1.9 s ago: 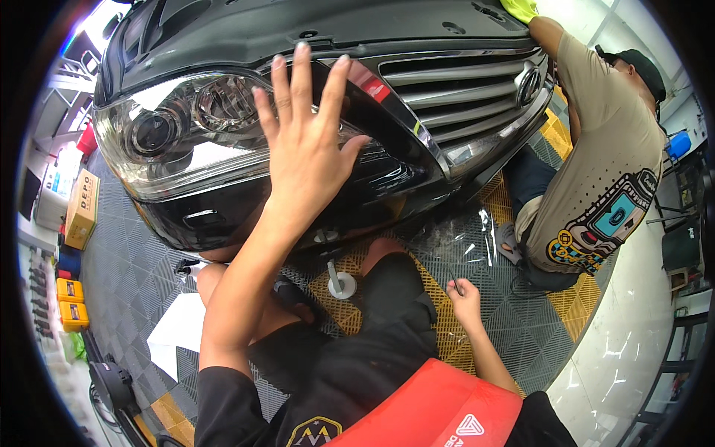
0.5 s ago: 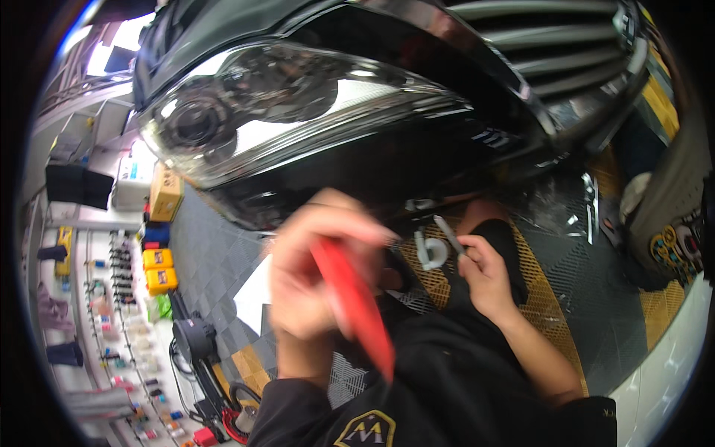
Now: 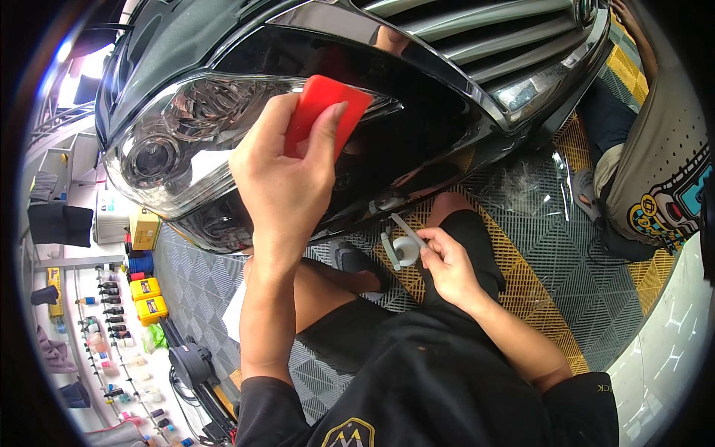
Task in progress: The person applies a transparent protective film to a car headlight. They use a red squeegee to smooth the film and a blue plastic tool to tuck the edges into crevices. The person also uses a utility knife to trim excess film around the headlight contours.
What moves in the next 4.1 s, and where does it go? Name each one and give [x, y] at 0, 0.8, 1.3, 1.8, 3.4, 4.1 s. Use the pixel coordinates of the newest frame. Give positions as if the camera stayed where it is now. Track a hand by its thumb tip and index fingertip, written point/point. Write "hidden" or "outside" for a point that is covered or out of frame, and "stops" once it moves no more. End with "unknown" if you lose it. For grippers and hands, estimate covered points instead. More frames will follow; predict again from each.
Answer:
red squeegee: [326, 115] [349, 111] [355, 150] [332, 189] [238, 263] [243, 263]
utility knife: [414, 237] [429, 237] [434, 237] [443, 212] [373, 169] [370, 167]
left hand: [338, 108]/[312, 103] [354, 113]/[334, 104] [359, 156]/[339, 146] [344, 182]/[327, 131] [253, 229]/[231, 174] [254, 227]/[236, 171]
right hand: [422, 250]/[416, 238] [434, 251]/[429, 237] [441, 254]/[435, 239] [427, 241]/[424, 234] [343, 192]/[364, 195] [341, 186]/[355, 192]

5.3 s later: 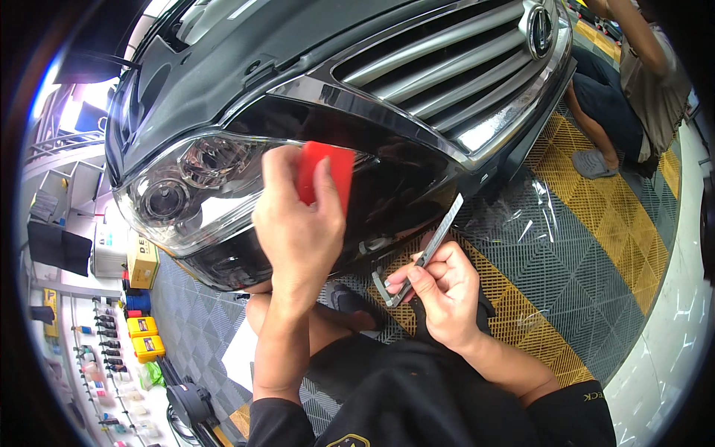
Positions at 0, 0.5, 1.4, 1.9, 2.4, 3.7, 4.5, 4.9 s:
red squeegee: [326, 174] [361, 188] [327, 280] [281, 351] [259, 336] [225, 416] outside outside
utility knife: [428, 253] [430, 254] [384, 338] [249, 338] [239, 325] [194, 394] [152, 368] [141, 360]
left hand: [321, 162]/[300, 156] [358, 185]/[340, 174] [313, 267]/[300, 263] [260, 343]/[273, 333] [241, 329]/[254, 318] [200, 404]/[191, 395] [153, 396]/[157, 380] [136, 363]/[140, 349]
right hand: [413, 268]/[417, 263] [418, 269]/[421, 265] [390, 353]/[379, 336] [292, 358]/[264, 324] [260, 346]/[256, 330] [217, 379]/[211, 379] outside [208, 446]/[215, 434]

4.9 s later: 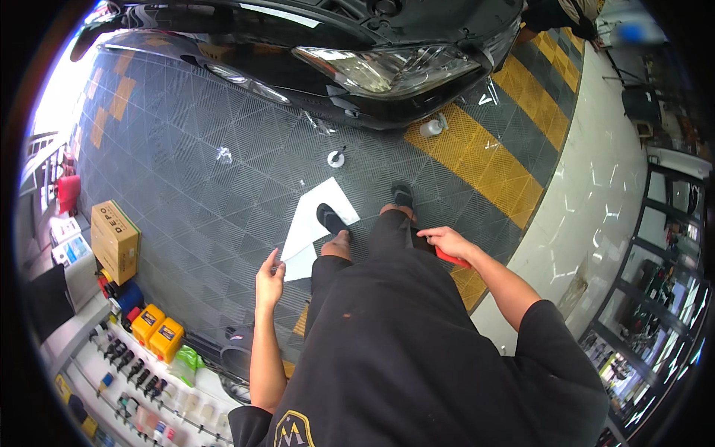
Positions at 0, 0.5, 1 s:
red squeegee: [451, 257] [418, 263] [412, 294]
left hand: [283, 266]/[276, 250] [255, 256]/[252, 241] [377, 239]/[380, 237]
right hand: [429, 240]/[420, 233] [400, 254]/[399, 258] [386, 273]/[387, 275]

